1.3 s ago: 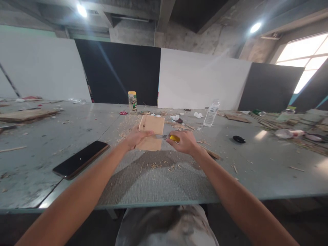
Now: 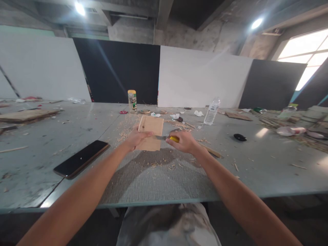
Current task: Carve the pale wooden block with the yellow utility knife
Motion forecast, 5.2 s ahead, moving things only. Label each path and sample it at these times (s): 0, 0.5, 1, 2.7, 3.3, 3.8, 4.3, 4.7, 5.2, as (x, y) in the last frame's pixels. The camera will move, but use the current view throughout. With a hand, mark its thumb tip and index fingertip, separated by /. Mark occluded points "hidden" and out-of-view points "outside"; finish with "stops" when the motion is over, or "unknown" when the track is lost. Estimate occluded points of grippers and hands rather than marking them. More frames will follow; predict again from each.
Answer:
pale wooden block: (150, 133) (149, 131) (147, 132) (146, 131) (144, 131) (142, 135) (142, 136) (145, 137) (145, 137)
yellow utility knife: (172, 139) (174, 134) (174, 136) (173, 137) (173, 137) (175, 143) (166, 140) (163, 144) (161, 144)
left hand: (154, 133)/(153, 129) (151, 130)/(152, 129) (151, 133)/(151, 130) (146, 126)/(145, 128) (147, 129)/(144, 131) (144, 134)/(143, 133) (145, 134)/(145, 134) (147, 137)/(146, 135) (148, 137)/(147, 137)
right hand: (166, 140)/(172, 143) (171, 133)/(175, 132) (171, 138)/(174, 137) unknown

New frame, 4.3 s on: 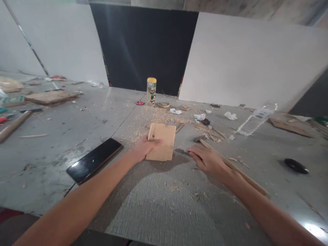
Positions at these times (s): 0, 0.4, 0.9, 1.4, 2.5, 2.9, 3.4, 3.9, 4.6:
pale wooden block: (161, 141) (164, 144) (164, 143) (166, 143) (164, 143) (166, 144) (151, 129) (165, 143) (155, 134)
yellow utility knife: (190, 154) (185, 157) (182, 157) (182, 157) (191, 162) (193, 161) (198, 159) (192, 162) (197, 159)
left hand: (165, 141)/(164, 138) (167, 145)/(165, 140) (167, 146)/(165, 142) (169, 147)/(167, 142) (167, 143)/(166, 138) (168, 143)/(166, 140) (154, 126)/(155, 126) (170, 144)/(170, 136) (159, 131)/(159, 129)
right hand: (192, 152)/(187, 152) (186, 157)/(186, 159) (184, 157)/(182, 159) (182, 157)/(182, 158) (185, 165)/(191, 168) (195, 166)/(195, 168) (195, 162)/(198, 164) (194, 166)/(195, 169) (194, 162)/(197, 165)

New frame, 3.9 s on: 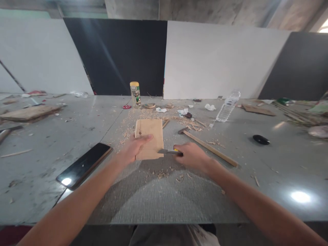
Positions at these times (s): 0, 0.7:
pale wooden block: (149, 139) (140, 132)
left hand: (153, 138)/(154, 132) (142, 128)/(143, 128)

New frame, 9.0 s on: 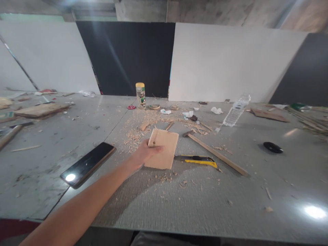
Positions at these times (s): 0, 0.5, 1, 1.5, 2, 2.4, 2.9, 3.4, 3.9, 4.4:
pale wooden block: (161, 149) (161, 148) (160, 147) (158, 146) (166, 147) (162, 149) (165, 147) (165, 146) (164, 146) (156, 141)
yellow utility knife: (197, 161) (197, 161) (197, 161) (193, 137) (178, 147) (182, 145) (179, 149) (180, 156) (180, 152) (195, 139)
left hand: (166, 149)/(165, 145) (165, 148)/(163, 143) (165, 146)/(163, 141) (163, 143)/(162, 141) (169, 158)/(169, 141) (167, 151)/(165, 142) (167, 150)/(167, 144) (167, 150)/(167, 148) (166, 149)/(166, 144) (158, 141)/(156, 137)

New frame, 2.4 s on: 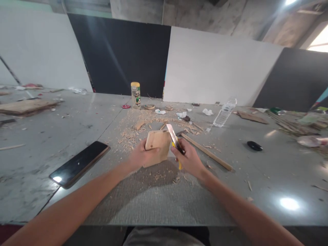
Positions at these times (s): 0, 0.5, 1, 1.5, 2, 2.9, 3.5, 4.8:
pale wooden block: (156, 148) (159, 146) (159, 144) (159, 145) (151, 139) (157, 144) stops
yellow utility knife: (175, 143) (172, 146) (173, 153) (174, 150) (188, 138) (177, 146) (182, 143) (177, 146)
left hand: (161, 149)/(160, 141) (161, 148)/(161, 143) (161, 148)/(161, 147) (160, 147)/(161, 142) (153, 140)/(151, 136) (158, 147)/(158, 143) stops
right hand: (173, 147)/(173, 147) (174, 149)/(170, 153) (169, 157)/(166, 151) (170, 155)/(168, 146) (185, 141)/(184, 137) (175, 151)/(173, 145) (179, 147)/(178, 143) (174, 150)/(172, 147)

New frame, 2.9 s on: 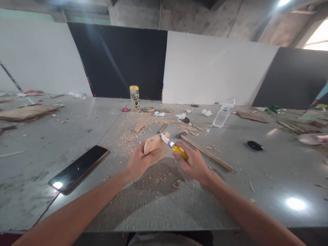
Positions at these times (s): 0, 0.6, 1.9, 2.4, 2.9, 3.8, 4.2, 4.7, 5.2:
pale wooden block: (156, 147) (155, 147) (155, 147) (155, 147) (151, 146) (154, 151) (152, 150) (154, 158) (152, 163)
yellow utility knife: (176, 148) (181, 145) (176, 149) (176, 149) (191, 138) (178, 147) (193, 136) (180, 150) (183, 153)
left hand: (157, 149)/(157, 145) (158, 149)/(158, 144) (157, 149)/(157, 144) (158, 150)/(158, 146) (154, 145)/(153, 140) (157, 150)/(158, 145) (153, 147)/(152, 141) (156, 150)/(157, 148) (157, 154)/(160, 151)
right hand: (174, 153)/(172, 147) (178, 149)/(177, 145) (174, 152)/(171, 149) (174, 153)/(172, 148) (189, 141)/(188, 137) (177, 151)/(175, 145) (190, 140)/(190, 136) (177, 153)/(175, 151) (178, 157)/(179, 152)

